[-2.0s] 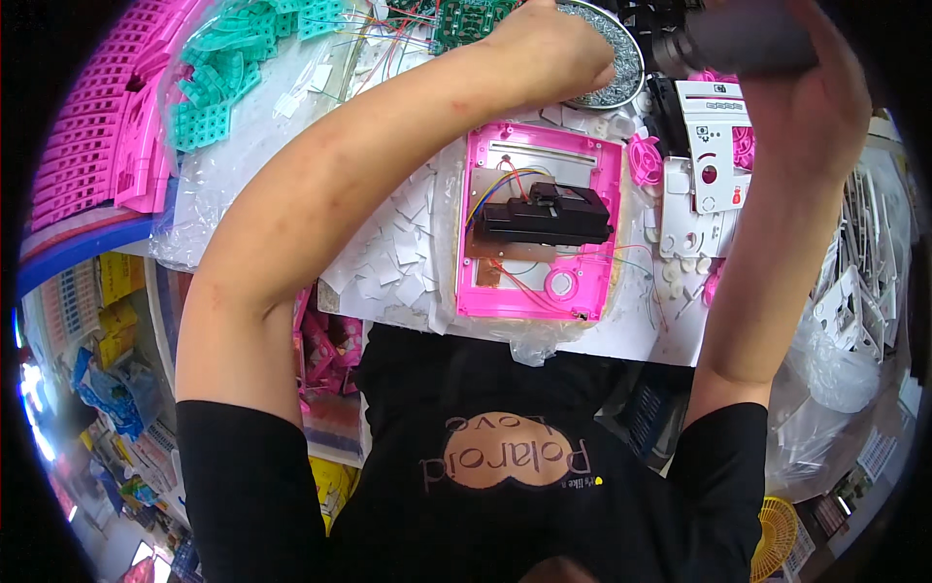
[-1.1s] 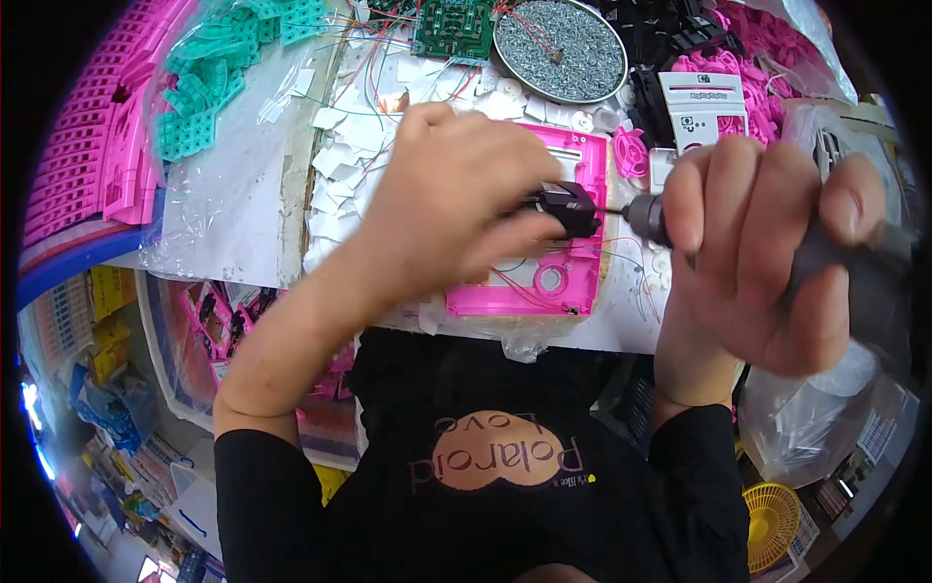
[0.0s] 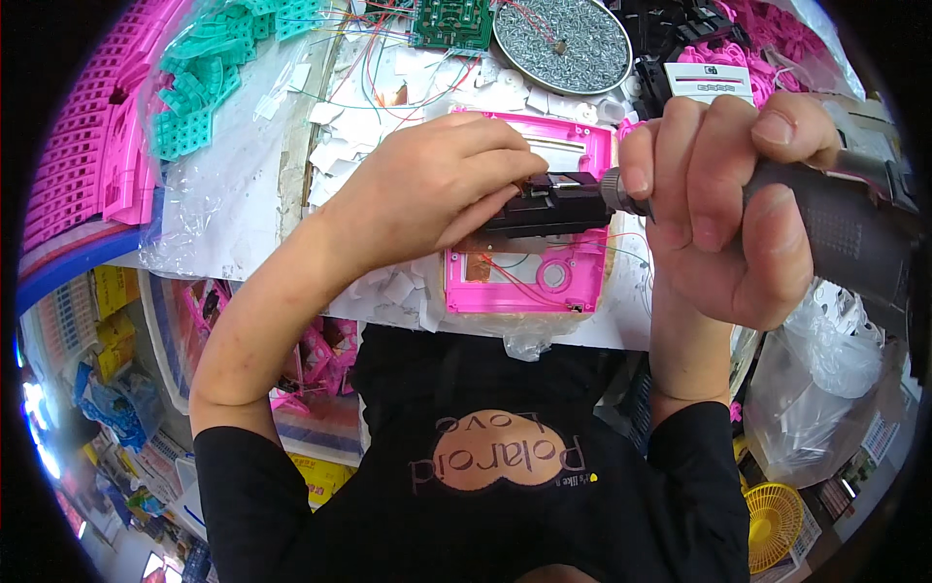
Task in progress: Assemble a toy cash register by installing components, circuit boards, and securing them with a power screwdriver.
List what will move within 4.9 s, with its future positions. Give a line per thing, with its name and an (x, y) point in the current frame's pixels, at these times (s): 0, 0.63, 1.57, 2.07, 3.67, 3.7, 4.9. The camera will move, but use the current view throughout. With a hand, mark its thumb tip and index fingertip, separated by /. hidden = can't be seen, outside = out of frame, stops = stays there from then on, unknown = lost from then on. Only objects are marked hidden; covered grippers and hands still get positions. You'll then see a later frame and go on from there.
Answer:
dark grey power screwdriver: (801, 222) (788, 226) (773, 272) (774, 288) (774, 290) (769, 297) hidden
black plastic roller mechanism: (542, 207) (536, 208) (533, 220) (537, 221) (533, 217) (533, 217) (552, 149)
left hand: (505, 198)/(536, 167) (496, 240)/(510, 185) (508, 255)/(505, 196) (511, 260)/(505, 199) (509, 252)/(507, 209) (509, 252)/(507, 209) (500, 215)/(496, 139)
right hand: (785, 251)/(775, 139) (729, 250)/(712, 114) (632, 254)/(649, 136) (610, 306)/(646, 183) (493, 281)/(567, 184) (488, 276)/(565, 187) (562, 113)/(573, 147)

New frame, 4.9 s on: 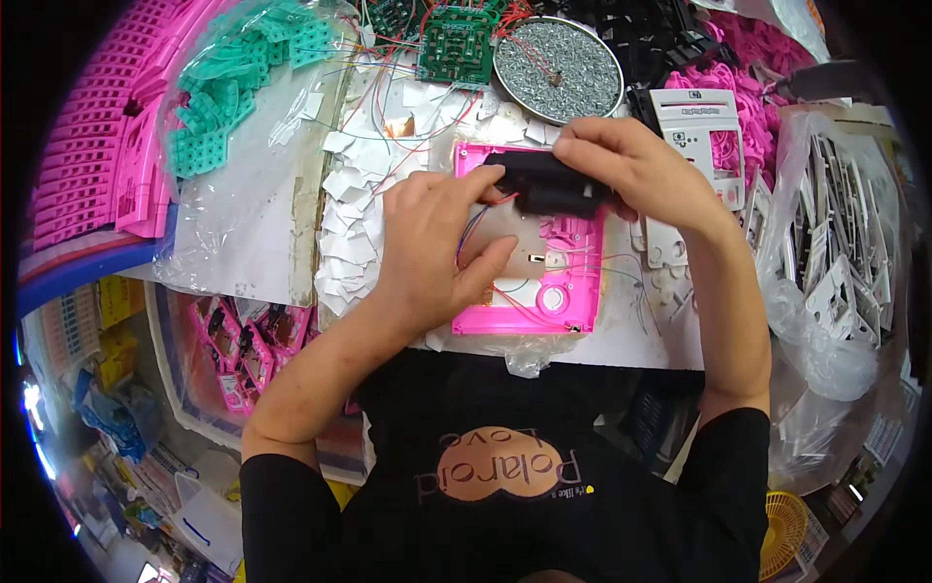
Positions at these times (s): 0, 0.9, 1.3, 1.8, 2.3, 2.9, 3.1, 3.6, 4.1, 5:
dark grey power screwdriver: (833, 82) (833, 82) (833, 82) (832, 69) (827, 159) (824, 244) (798, 166) (754, 85) (829, 145) (829, 145)
pink toy panel with circuit board: (527, 240) (527, 240) (527, 240) (527, 240) (527, 240) (527, 240) (527, 240) (525, 250) (259, 398) hidden
black plastic roller mechanism: (548, 181) (530, 182) (527, 174) (575, 181) (575, 181) (575, 181) (562, 179) (569, 181) (227, 360) hidden
left hand: (501, 242)/(497, 171) (494, 236)/(502, 160) (492, 225)/(499, 157) (551, 104)/(542, 95) (580, 143)/(559, 131) (570, 226)/(567, 207) (551, 202)/(549, 172) (542, 204)/(559, 161) (228, 381)/(230, 319) (469, 403)/(490, 380)
right hand: (557, 146)/(568, 177) (574, 207)/(557, 150) (562, 191)/(556, 139) unknown

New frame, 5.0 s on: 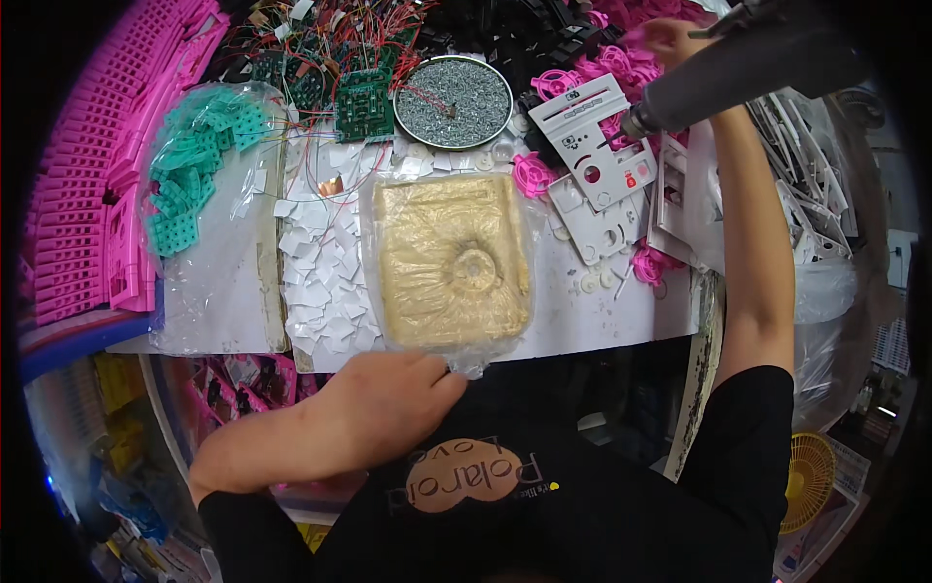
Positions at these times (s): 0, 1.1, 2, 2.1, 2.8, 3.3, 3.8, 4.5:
pink toy panel with keypad holes: hidden hidden hidden hidden (133, 284) (434, 202) (361, 238) (397, 255)
white printed faceplate: (594, 141) (594, 141) (594, 141) (594, 141) (594, 141) (594, 141) (585, 130) (429, 259)
left hand: (434, 411)/(447, 386) (460, 315)/(447, 292) (181, 220)/(168, 223) (177, 210)/(168, 219) (111, 258)/(100, 262) (423, 375)/(441, 328) (324, 264)/(329, 235) (282, 245)/(365, 242)
right hand: (652, 70)/(642, 57) (495, 263)/(512, 260) (872, 475)/(807, 481) (869, 475)/(804, 483) (866, 502)/(771, 507) (419, 297)/(401, 224) (552, 181)/(583, 143) (510, 306)/(481, 292)

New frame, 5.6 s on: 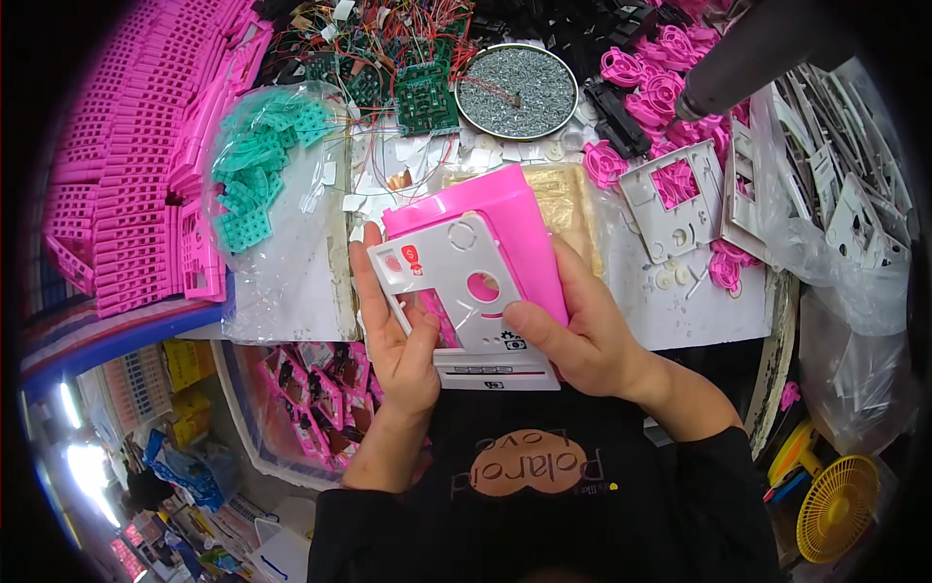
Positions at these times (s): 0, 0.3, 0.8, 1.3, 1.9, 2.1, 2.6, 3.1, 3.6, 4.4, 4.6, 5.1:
pink toy panel with keypad holes: (484, 259) (483, 264) (483, 270) (459, 288) (435, 292) (429, 273) (442, 247) (465, 231) (496, 213) (528, 264) (524, 269) (525, 252)
white printed faceplate: (463, 303) (462, 306) (459, 310) (446, 328) (427, 320) (415, 300) (436, 272) (452, 249) (503, 239) (519, 263) (515, 266) (517, 249)
left hand: (430, 305)/(354, 240) (425, 302)/(354, 246) (422, 322)/(350, 255) (415, 329)/(350, 262) (363, 318)/(348, 277) (345, 314)/(334, 266) (321, 244)/(376, 224) (344, 236)/(399, 230) (419, 243)/(416, 251) (473, 284)/(444, 220) (466, 287)/(442, 231) (475, 290)/(450, 234)
right hand: (507, 313)/(498, 248) (505, 316)/(501, 256) (505, 315)/(493, 251) (485, 337)/(471, 279) (479, 356)/(459, 294) (498, 362)/(481, 290) (525, 342)/(519, 278) (529, 321)/(532, 258) (524, 268)/(532, 204) (587, 268)/(572, 220) (579, 270)/(563, 214) (578, 251)/(563, 202)

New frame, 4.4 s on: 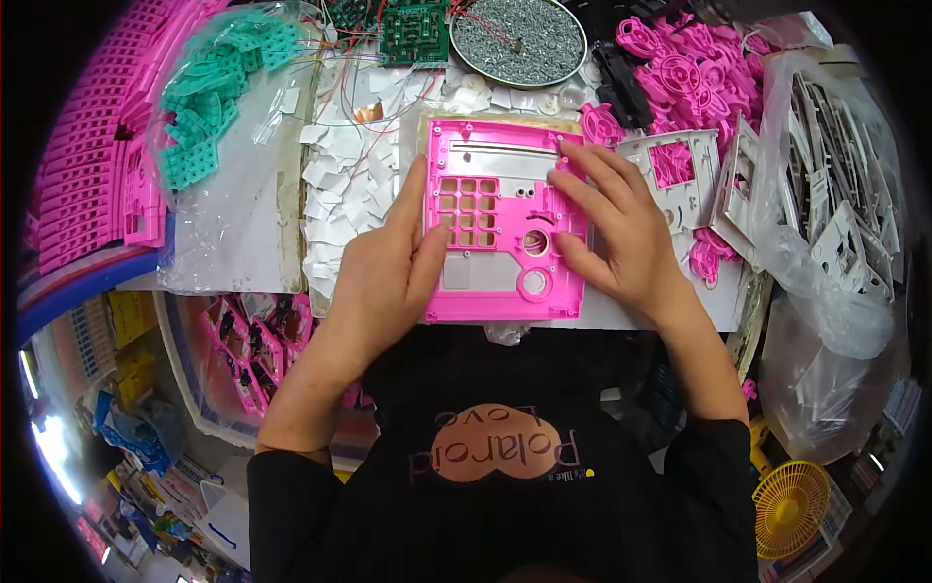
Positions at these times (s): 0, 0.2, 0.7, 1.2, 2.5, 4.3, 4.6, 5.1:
pink toy panel with keypad holes: (505, 222) (499, 226) (502, 207) (518, 199) (508, 201) (498, 203) stops
white printed faceplate: (495, 219) (489, 222) (486, 203) (481, 167) (475, 162) (488, 178) stops
left hand: (440, 236)/(414, 162) (431, 239)/(410, 174) (441, 244)/(419, 178) (523, 286)/(521, 218) (489, 255)/(477, 174) (436, 261)/(450, 181) (431, 262)/(446, 180) (477, 247)/(492, 191)
right hand: (568, 234)/(560, 181) (559, 235)/(551, 172) (559, 215)/(551, 159) (579, 217)/(556, 157) (549, 252)/(543, 159) (553, 249)/(548, 162) (603, 160)/(603, 115) (630, 115)/(642, 113)

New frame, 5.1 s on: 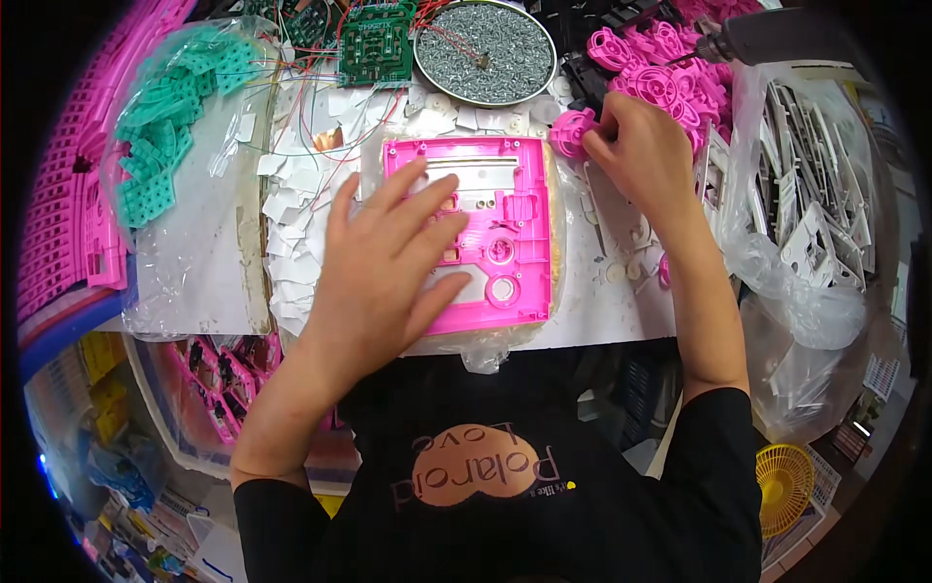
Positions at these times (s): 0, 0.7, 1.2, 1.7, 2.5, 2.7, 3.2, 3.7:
small white plastic disc: hidden (562, 89) (598, 86) (511, 256) (506, 251) stops
left hand: (447, 278)/(461, 220) (467, 284)/(478, 235) (476, 276)/(485, 232) (508, 273)/(494, 272) (458, 276)/(462, 236) (458, 277)/(462, 235) (460, 69)/(450, 74) (494, 63)/(465, 67)
right hand: (598, 129)/(611, 126) (564, 89)/(573, 81) (596, 88)/(595, 85) (524, 271)/(534, 249) (515, 233)/(519, 232) (514, 235)/(521, 230) unknown

